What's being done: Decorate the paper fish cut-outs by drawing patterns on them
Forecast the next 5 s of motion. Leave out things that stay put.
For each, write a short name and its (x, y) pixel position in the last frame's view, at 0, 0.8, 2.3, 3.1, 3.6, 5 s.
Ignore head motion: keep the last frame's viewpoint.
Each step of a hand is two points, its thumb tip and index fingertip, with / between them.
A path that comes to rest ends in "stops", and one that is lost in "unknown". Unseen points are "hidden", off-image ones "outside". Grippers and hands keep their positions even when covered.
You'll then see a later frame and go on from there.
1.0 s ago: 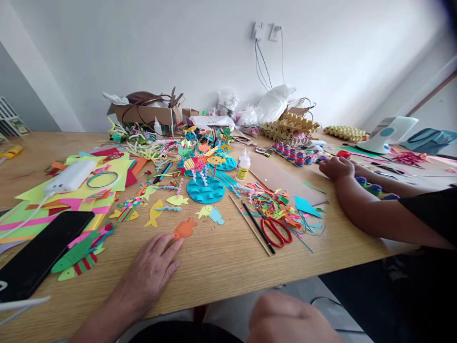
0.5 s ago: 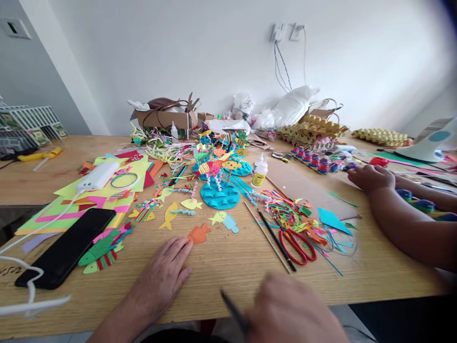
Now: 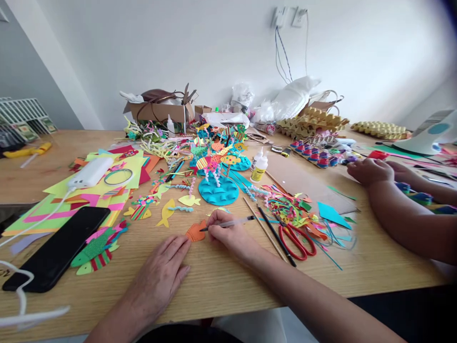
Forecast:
clear pen with black ends: (228, 224) (226, 236) (227, 236) (227, 235) stops
right hand: (212, 232)/(210, 228) (210, 240)/(208, 240) (211, 239)/(211, 240) (210, 238)/(211, 239) stops

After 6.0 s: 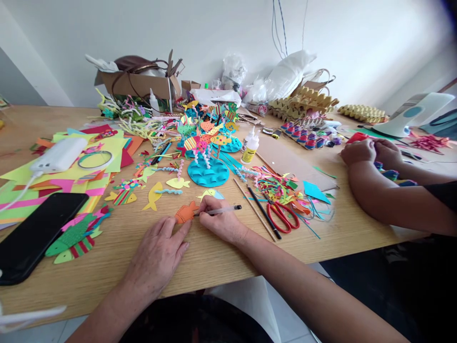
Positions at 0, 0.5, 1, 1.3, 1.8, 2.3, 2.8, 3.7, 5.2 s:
clear pen with black ends: (218, 211) (219, 210) (220, 209) (218, 217) (216, 223) (214, 225) (214, 224) (211, 229) (209, 221)
left hand: (182, 238)/(190, 223) (182, 238)/(189, 223) (178, 243)/(185, 225) (180, 245)/(185, 228) (175, 244)/(180, 226) (173, 245)/(179, 228) (163, 243)/(162, 254) (161, 240)/(178, 228) (161, 241)/(178, 228)
right hand: (201, 216)/(203, 216) (203, 215)/(205, 215) (204, 213)/(201, 212) (199, 220)/(199, 220) (197, 222)/(196, 223) (195, 223)/(194, 223) (195, 223)/(194, 223) (191, 226)/(188, 227) (191, 221)/(188, 222)

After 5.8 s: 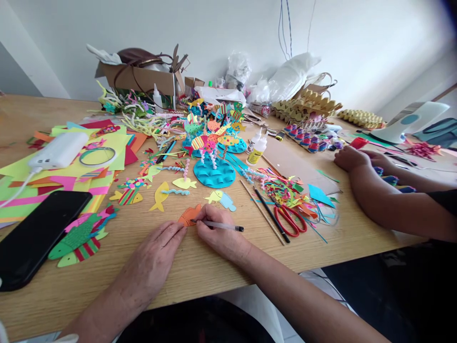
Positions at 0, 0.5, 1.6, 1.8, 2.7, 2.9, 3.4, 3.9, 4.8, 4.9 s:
clear pen with black ends: (218, 225) (218, 224) (216, 224) (215, 224) (216, 224) (213, 223) (213, 222) (219, 216) (212, 214) (212, 214)
right hand: (200, 223)/(198, 226) (200, 223)/(197, 224) (197, 221)/(194, 222) (196, 222)/(194, 223) (197, 220)/(194, 221) (195, 221)/(192, 222) (196, 220)/(192, 222) (199, 217)/(197, 217) stops

